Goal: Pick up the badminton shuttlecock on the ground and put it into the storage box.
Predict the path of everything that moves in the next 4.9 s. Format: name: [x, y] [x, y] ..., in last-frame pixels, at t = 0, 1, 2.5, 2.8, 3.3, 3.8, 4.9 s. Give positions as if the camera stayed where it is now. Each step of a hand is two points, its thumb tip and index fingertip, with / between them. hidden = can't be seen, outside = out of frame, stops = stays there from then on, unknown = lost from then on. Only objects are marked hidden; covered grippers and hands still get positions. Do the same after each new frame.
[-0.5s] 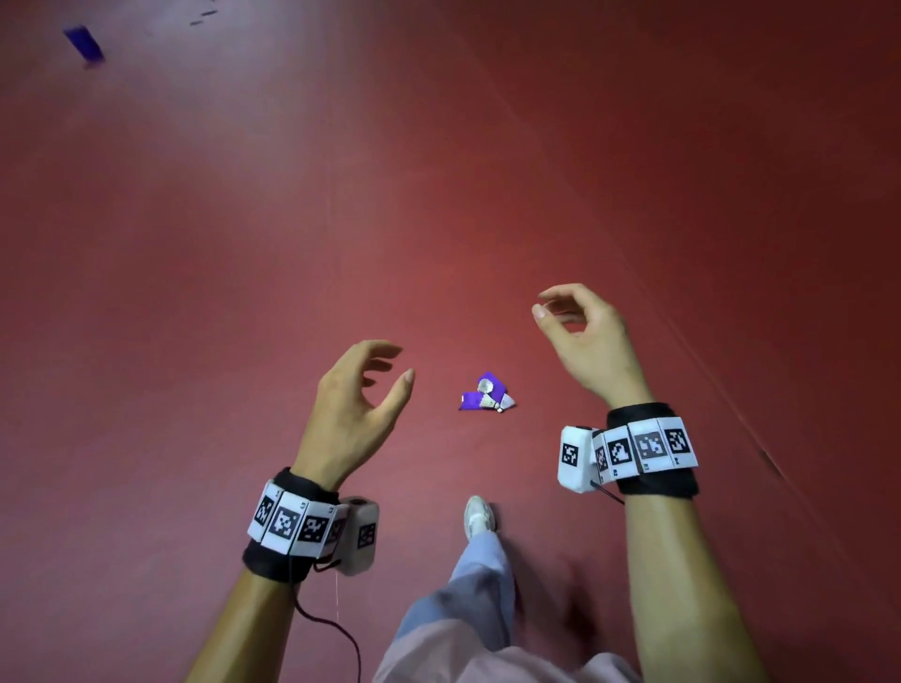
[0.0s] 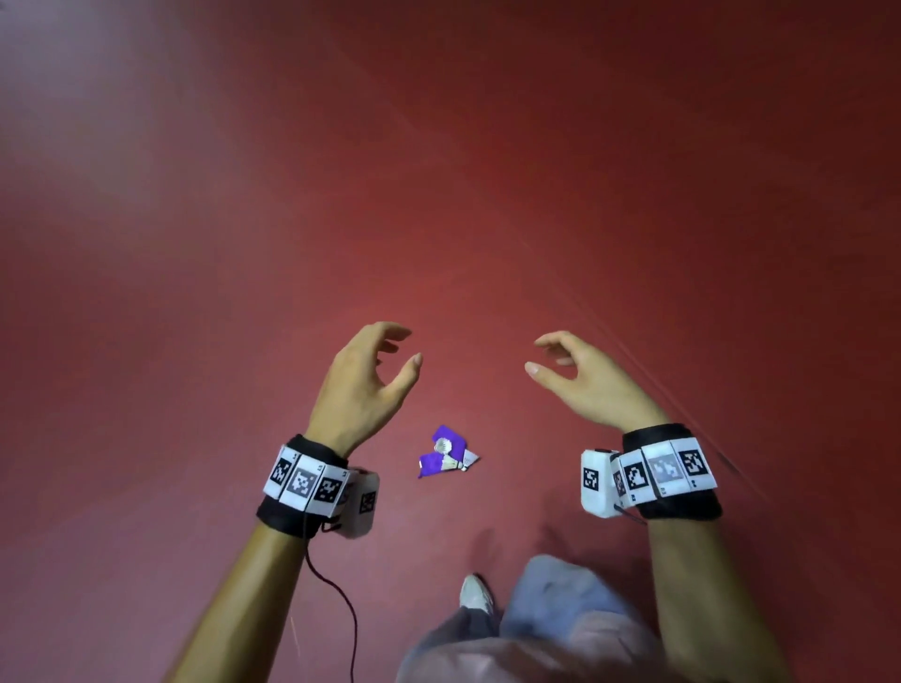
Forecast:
white feather shuttlecock: [443, 446] [443, 446] [441, 444] [433, 422] [474, 426] [562, 434] hidden
white shuttlecock with dark band: [469, 459] [469, 459] [462, 459] [469, 455] [518, 418] [596, 482] hidden
left hand: [417, 360]/[408, 340] [422, 336]/[425, 314] [419, 444]/[429, 446] [416, 429]/[433, 428] [464, 393]/[477, 382] [538, 432]/[591, 414] unknown
right hand: [528, 366]/[533, 348] [492, 352]/[502, 353] [465, 469]/[468, 468] [461, 464]/[468, 465] [514, 425]/[529, 425] [595, 479]/[583, 496] unknown

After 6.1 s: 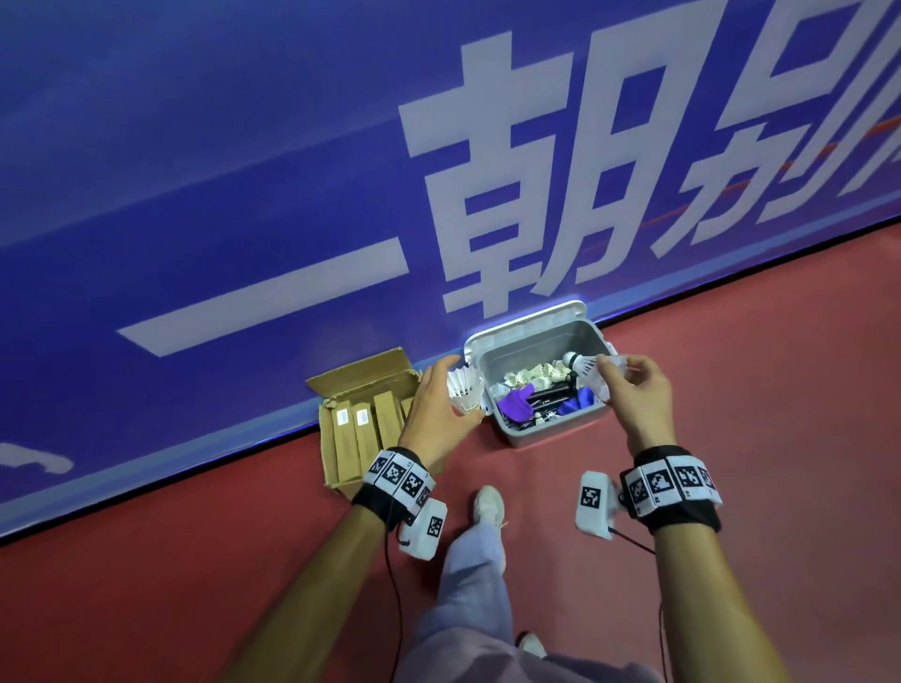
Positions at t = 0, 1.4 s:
white feather shuttlecock: [465, 389] [520, 360]
white shuttlecock with dark band: [591, 370] [599, 341]
left hand: [481, 413]/[460, 366] [532, 355]/[515, 361]
right hand: [600, 358]/[609, 362] [600, 330]/[607, 344]

